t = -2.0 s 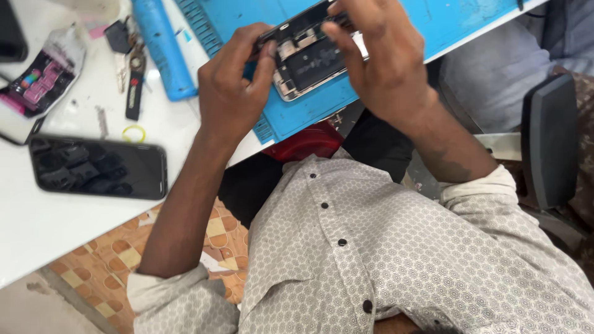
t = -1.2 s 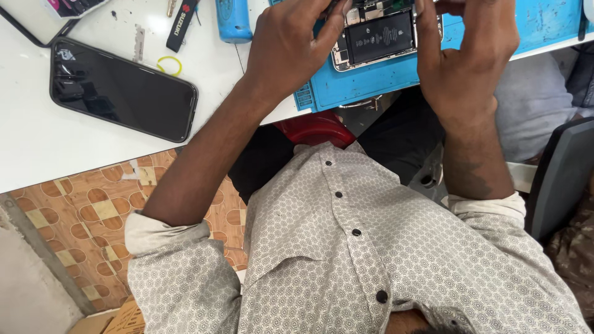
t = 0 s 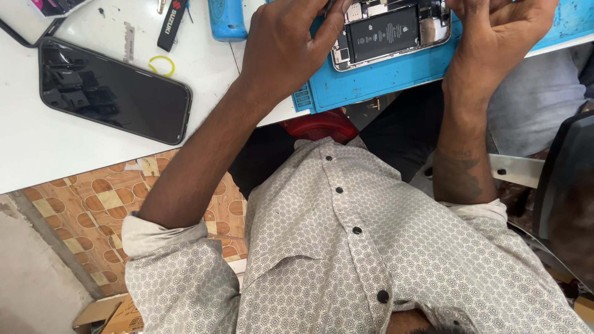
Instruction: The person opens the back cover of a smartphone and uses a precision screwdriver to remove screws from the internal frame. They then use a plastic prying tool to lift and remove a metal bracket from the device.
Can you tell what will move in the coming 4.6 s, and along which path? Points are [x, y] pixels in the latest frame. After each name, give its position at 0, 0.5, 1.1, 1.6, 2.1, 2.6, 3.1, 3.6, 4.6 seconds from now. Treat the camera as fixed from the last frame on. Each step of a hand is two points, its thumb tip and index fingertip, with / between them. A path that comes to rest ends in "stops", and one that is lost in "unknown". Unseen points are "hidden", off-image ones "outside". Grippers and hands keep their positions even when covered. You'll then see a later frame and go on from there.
opened smartphone with exposed battery: [388, 30] [390, 33] [390, 39] [391, 39] [392, 41] [394, 42] [394, 42] [394, 42] [388, 42]
left hand: [343, 10]/outside [341, 15]/[337, 10] [340, 20]/[325, 34] [338, 21]/[325, 37] [343, 21]/[331, 35] [342, 22]/[327, 38] [340, 22]/[325, 40] [339, 23]/[323, 43] [336, 22]/[319, 42]
right hand: outside outside outside/[496, 13] [474, 5]/[487, 23] [476, 15]/[505, 11] [472, 21]/[500, 14] [473, 19]/[505, 15] [471, 23]/[498, 17] [455, 32]/[500, 7]

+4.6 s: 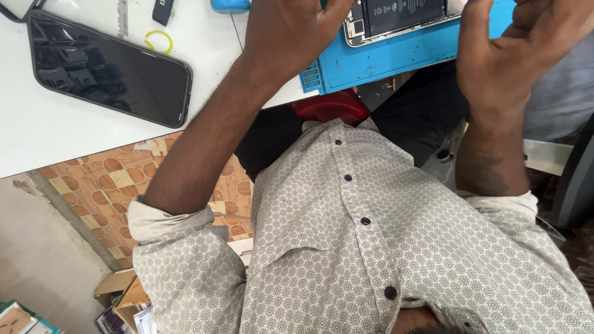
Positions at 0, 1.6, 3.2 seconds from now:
right hand: [483, 2]/outside [466, 7]/outside outside

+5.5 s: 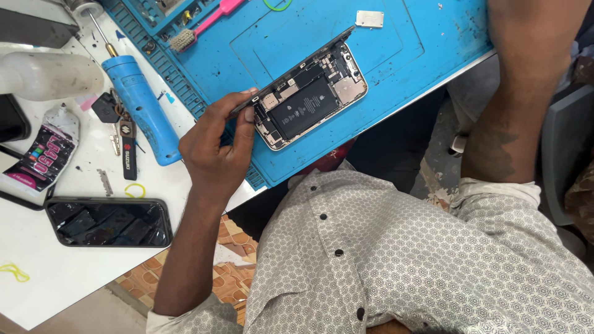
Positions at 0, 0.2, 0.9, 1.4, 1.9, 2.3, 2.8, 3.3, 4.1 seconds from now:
opened smartphone with exposed battery: [307, 97] [309, 98] [308, 100] [308, 99] [308, 108] [306, 109] [301, 115] [302, 115] [307, 115]
small silver metal bracket: [369, 19] [369, 19] [371, 20] [373, 17] [374, 44] [375, 61] [376, 87] [372, 91] hidden
right hand: outside outside [406, 43]/[411, 21] [403, 30]/[406, 20] [443, 3]/[453, 23] [454, 20]/[459, 29] [408, 82]/[401, 82] [392, 93]/[397, 80] unknown

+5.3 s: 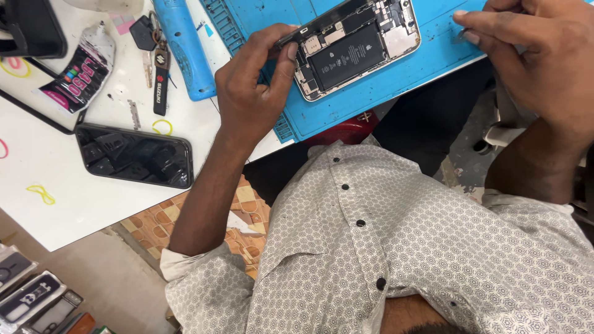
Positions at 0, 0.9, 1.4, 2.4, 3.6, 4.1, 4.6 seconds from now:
small silver metal bracket: [459, 31] [400, 30] [401, 35] hidden hidden hidden hidden
left hand: [294, 47]/[289, 29] [301, 55]/[297, 38] stops
right hand: [477, 30]/[465, 19] [432, 27]/[428, 24] [431, 35]/[429, 44] [441, 25]/[445, 45] [412, 56]/[409, 36] [410, 65]/[409, 30] [420, 56]/[408, 33]

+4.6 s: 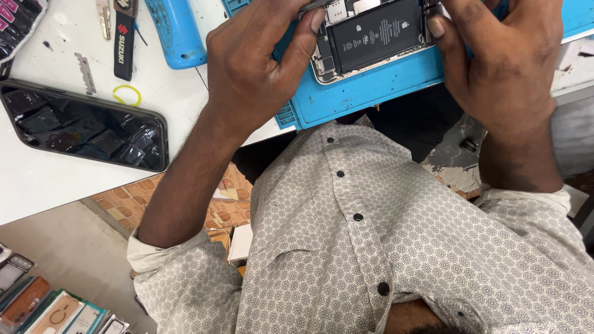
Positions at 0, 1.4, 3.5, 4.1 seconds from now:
opened smartphone with exposed battery: [379, 32] [380, 31] [386, 8] [389, 10]
left hand: [315, 20]/outside [314, 14]/outside outside [307, 0]/outside
right hand: [458, 35]/[452, 2] [473, 11]/outside unknown

